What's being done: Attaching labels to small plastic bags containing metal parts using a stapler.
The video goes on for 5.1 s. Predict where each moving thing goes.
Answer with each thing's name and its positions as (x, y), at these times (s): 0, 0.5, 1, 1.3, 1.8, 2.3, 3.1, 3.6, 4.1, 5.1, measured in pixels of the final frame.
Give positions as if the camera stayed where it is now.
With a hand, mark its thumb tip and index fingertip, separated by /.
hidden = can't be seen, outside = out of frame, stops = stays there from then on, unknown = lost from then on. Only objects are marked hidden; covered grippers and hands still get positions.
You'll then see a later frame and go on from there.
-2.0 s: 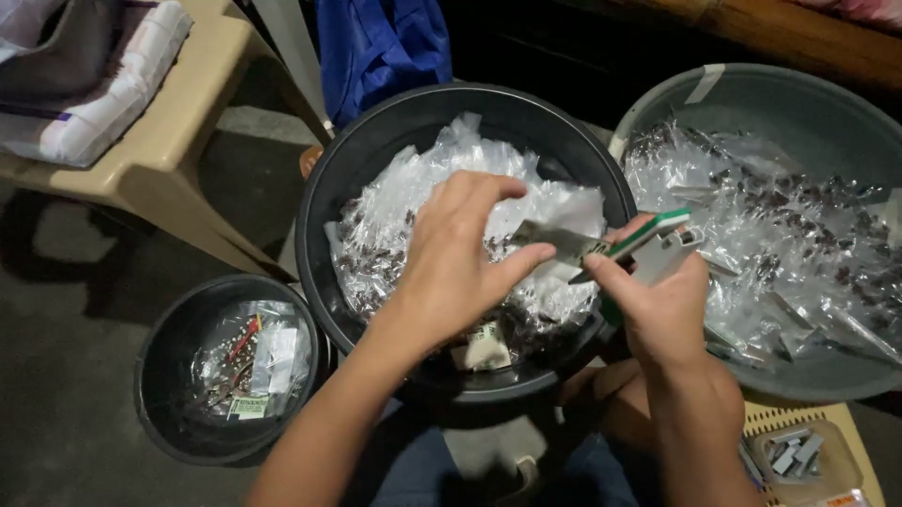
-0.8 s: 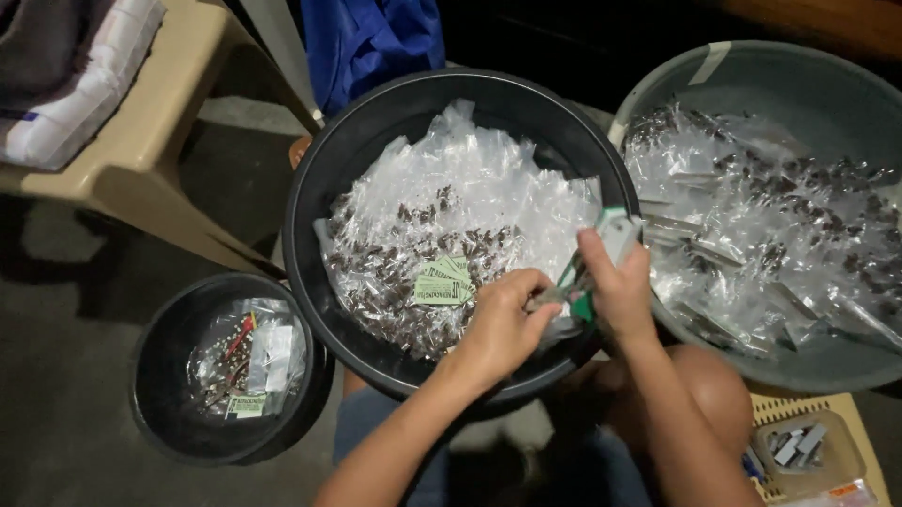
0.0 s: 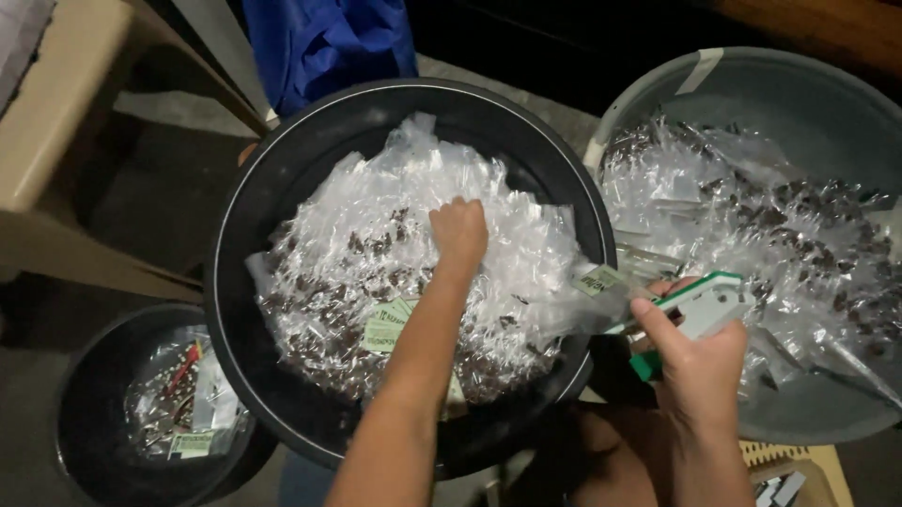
green and white stapler: (691, 311) (638, 296) (620, 281) (634, 329) (685, 338) (557, 313) (668, 307) (663, 303) (596, 285) (611, 327)
bunch of small plastic bags with green label: (585, 300) (559, 300) (508, 320) (512, 379) (517, 369) (530, 395) (566, 304) (568, 294) (496, 309) (493, 384)
left hand: (465, 225)/(474, 225) (484, 224)/(476, 228) (460, 365)/(429, 309) (506, 356)/(532, 358) (501, 343)/(483, 322) (529, 392)/(516, 382) (495, 179)/(467, 178) (459, 200)/(451, 212) (510, 393)/(488, 351) (499, 352)/(496, 315)
right hand: (638, 304)/(662, 292) (585, 295)/(611, 283) (535, 290)/(567, 273) (539, 341)/(577, 330) (648, 289)/(675, 288) (526, 298)/(540, 324) (616, 308)/(644, 297) (611, 301)/(637, 294) (527, 290)/(552, 281) (536, 323)/(573, 314)

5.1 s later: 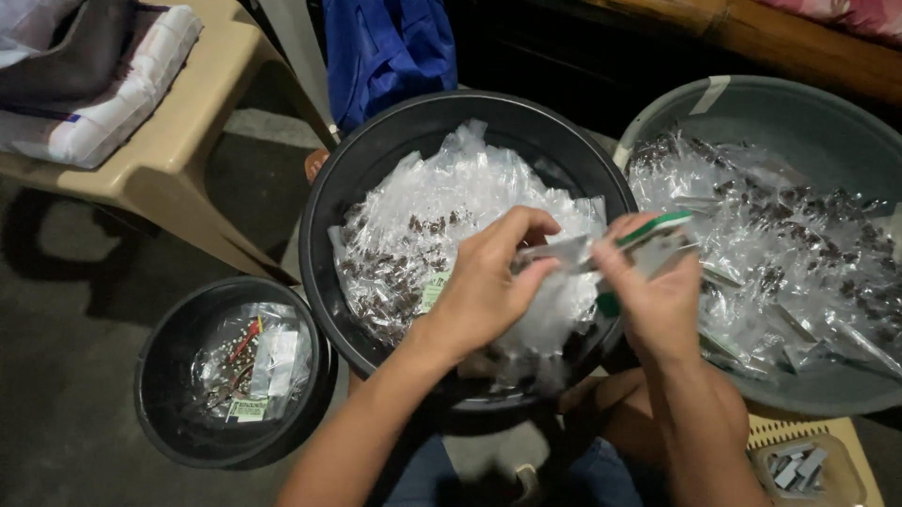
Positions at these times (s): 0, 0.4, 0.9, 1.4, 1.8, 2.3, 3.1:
green and white stapler: (648, 248) (627, 212) (614, 215) (632, 246) (577, 281) (596, 277) (597, 286)
bunch of small plastic bags with green label: (554, 296) (567, 293) (559, 296) (540, 289) (535, 278) (527, 283) (541, 301)
left hand: (560, 268)/(561, 234) (569, 273)/(572, 252) (562, 279)/(552, 264) (525, 272)/(498, 250) (543, 304)/(497, 225) (487, 273)/(505, 234) (533, 309)/(533, 263)
right hand: (588, 249)/(617, 242) (602, 193)/(598, 217) (590, 191)/(593, 221) (582, 261)/(605, 256) (544, 294)/(560, 279) (554, 292)/(578, 283) (555, 300)/(575, 290)

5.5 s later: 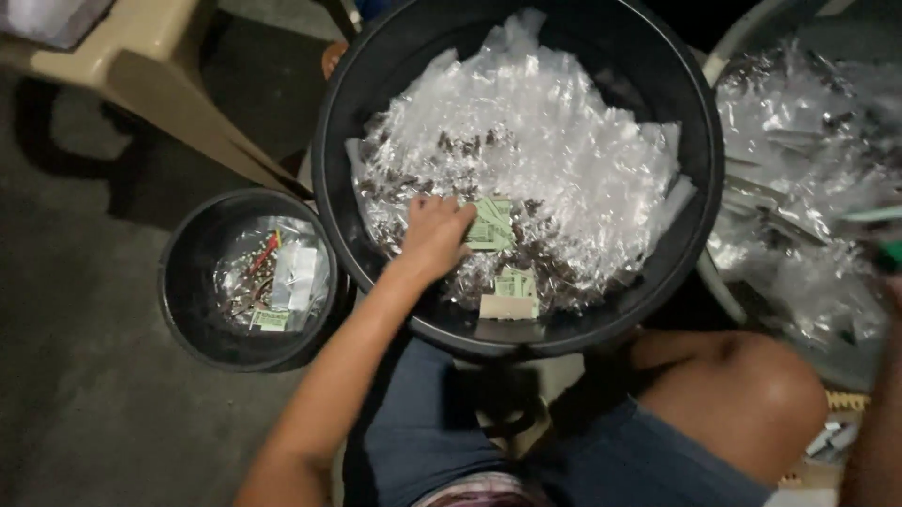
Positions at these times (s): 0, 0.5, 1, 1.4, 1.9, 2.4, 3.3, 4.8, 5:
green and white stapler: hidden (732, 180) outside (866, 198) (777, 220) (781, 204) (814, 217) outside (897, 193)
bunch of small plastic bags with green label: hidden (656, 188) (826, 155) (763, 164) (668, 205) (655, 207) (636, 252) (773, 169) (753, 181)
left hand: (465, 253)/(471, 219) (650, 191)/(645, 183) (610, 187)/(602, 188) (624, 151)/(607, 167) (617, 155)/(599, 143) (666, 207)/(640, 116) (635, 244)/(638, 223) (580, 173)/(569, 183) (574, 161)/(570, 181)

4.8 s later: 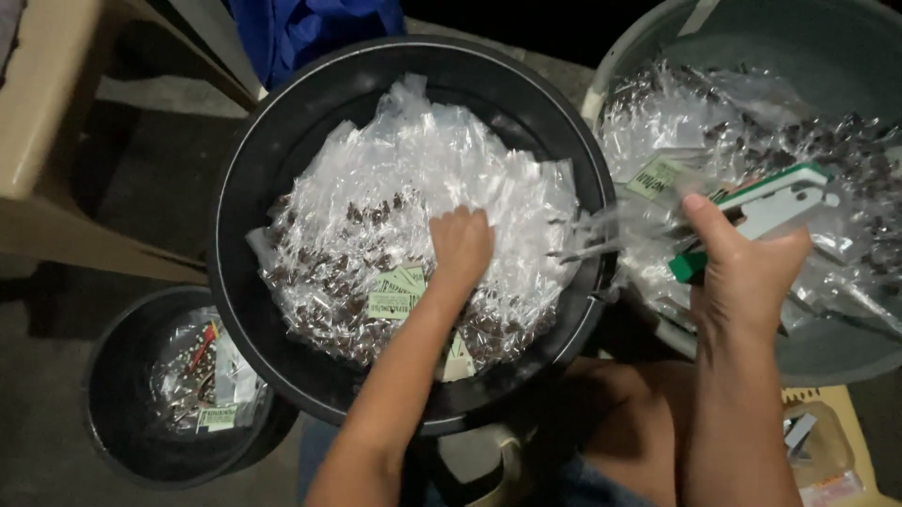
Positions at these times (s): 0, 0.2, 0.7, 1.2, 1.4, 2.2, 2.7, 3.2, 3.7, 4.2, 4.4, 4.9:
green and white stapler: (758, 210) (743, 219) (637, 240) (637, 246) (621, 275) (647, 281) (650, 282) (637, 277) (583, 230) (616, 249) (669, 276) (715, 238)
bunch of small plastic bags with green label: (637, 208) (623, 222) (543, 253) (516, 275) (509, 289) (525, 293) (513, 301) (513, 337) (526, 330) (550, 306) (568, 282) (600, 238)
left hand: (487, 223)/(480, 234) (477, 214)/(478, 233) (466, 170)/(461, 184) (492, 282)/(479, 242) (509, 259)/(492, 228) (476, 214)/(483, 192) (502, 290)/(494, 247) (507, 299)/(514, 278) (525, 312)/(513, 301) (548, 287)/(550, 272) (571, 260)/(572, 252) (606, 207)/(623, 184)
right hand: (684, 195)/(741, 203) (671, 209)/(726, 210) (580, 238)/(616, 228) (548, 248)/(584, 237) (542, 268)/(581, 259) (568, 277)/(604, 274) (549, 278)/(599, 270) (567, 260)/(603, 257) (563, 199)/(560, 229) (649, 203)/(591, 232) (670, 256)/(671, 243) (652, 226)/(692, 216)

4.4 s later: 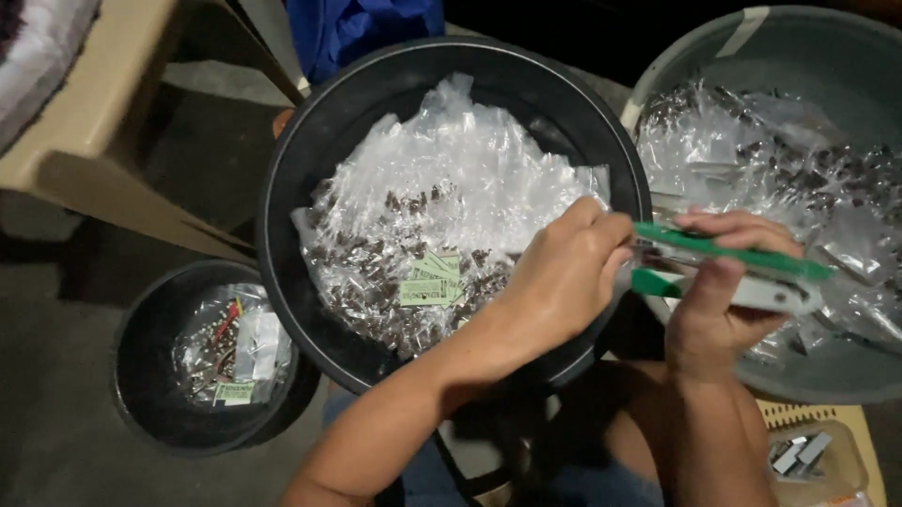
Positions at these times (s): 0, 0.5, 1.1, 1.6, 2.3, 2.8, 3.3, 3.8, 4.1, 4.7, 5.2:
green and white stapler: (726, 270) (762, 244) (775, 254) (688, 248) (668, 233) (681, 250) (706, 234) (651, 181) (624, 194) (618, 209) (617, 220)
bunch of small plastic bags with green label: (620, 273) (648, 237) (659, 228) (586, 242) (550, 243) (555, 282) (550, 270) (556, 281) (556, 287) stops
left hand: (622, 254)/(623, 247) (661, 205)/(678, 185) (480, 192)/(479, 204) (496, 135)/(493, 149) (564, 249)/(543, 187) (566, 286)/(585, 252) (553, 256)/(550, 237) (559, 262)/(552, 243) (557, 266)/(550, 253) (560, 272)/(553, 247) (557, 274)/(554, 256)
right hand: (731, 250)/(728, 241) (699, 229)/(740, 223) (723, 232)/(764, 232) (623, 242)/(642, 236) (590, 231)/(615, 221) (596, 248)/(636, 231) (652, 183)/(678, 161) (624, 146)/(621, 173) (602, 158)/(603, 183) (595, 179)/(605, 212) (579, 198)/(596, 216)

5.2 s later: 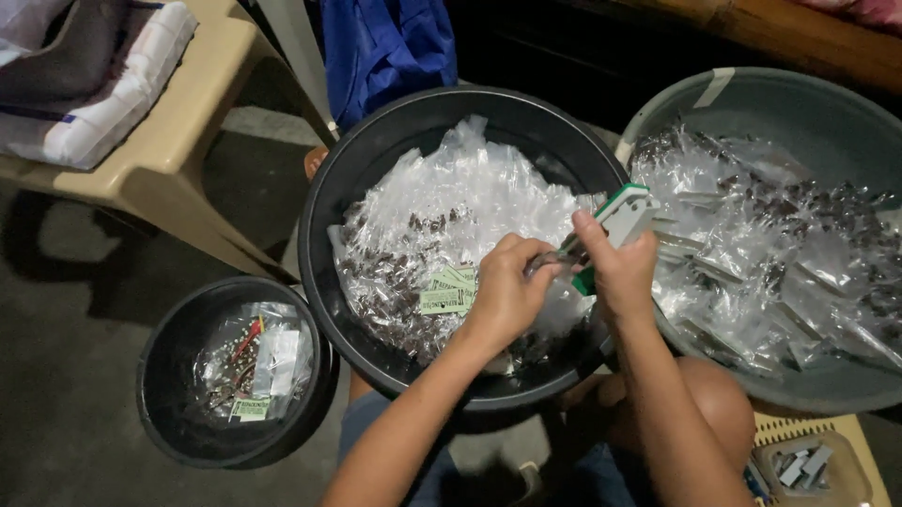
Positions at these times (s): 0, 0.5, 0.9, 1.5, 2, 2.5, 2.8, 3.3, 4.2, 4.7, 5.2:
green and white stapler: (613, 228) (614, 220) (622, 234) (587, 238) (626, 260) (628, 267) (633, 274) (606, 280) (633, 273) (691, 247) hidden
bunch of small plastic bags with green label: (560, 290) (566, 299) (559, 298) (556, 313) (549, 280) (547, 283) (550, 289) (548, 286) (553, 326) (608, 315) hidden
left hand: (563, 275)/(559, 259) (568, 281)/(563, 263) (553, 287)/(546, 254) (551, 304)/(542, 268) (545, 267)/(530, 236) (561, 318)/(504, 239) (548, 337)/(508, 235) (518, 284)/(526, 272) (546, 302)/(564, 275) (576, 374)/(563, 350) (489, 339)/(494, 322)
right hand: (580, 210)/(595, 227) (599, 199)/(599, 216) (636, 195)/(614, 222) (586, 207)/(586, 224) (574, 265)/(592, 258) (577, 270)/(592, 264) (581, 275)/(597, 270) (579, 279)/(594, 269) (589, 293)/(608, 268) (665, 282)/(682, 245) outside

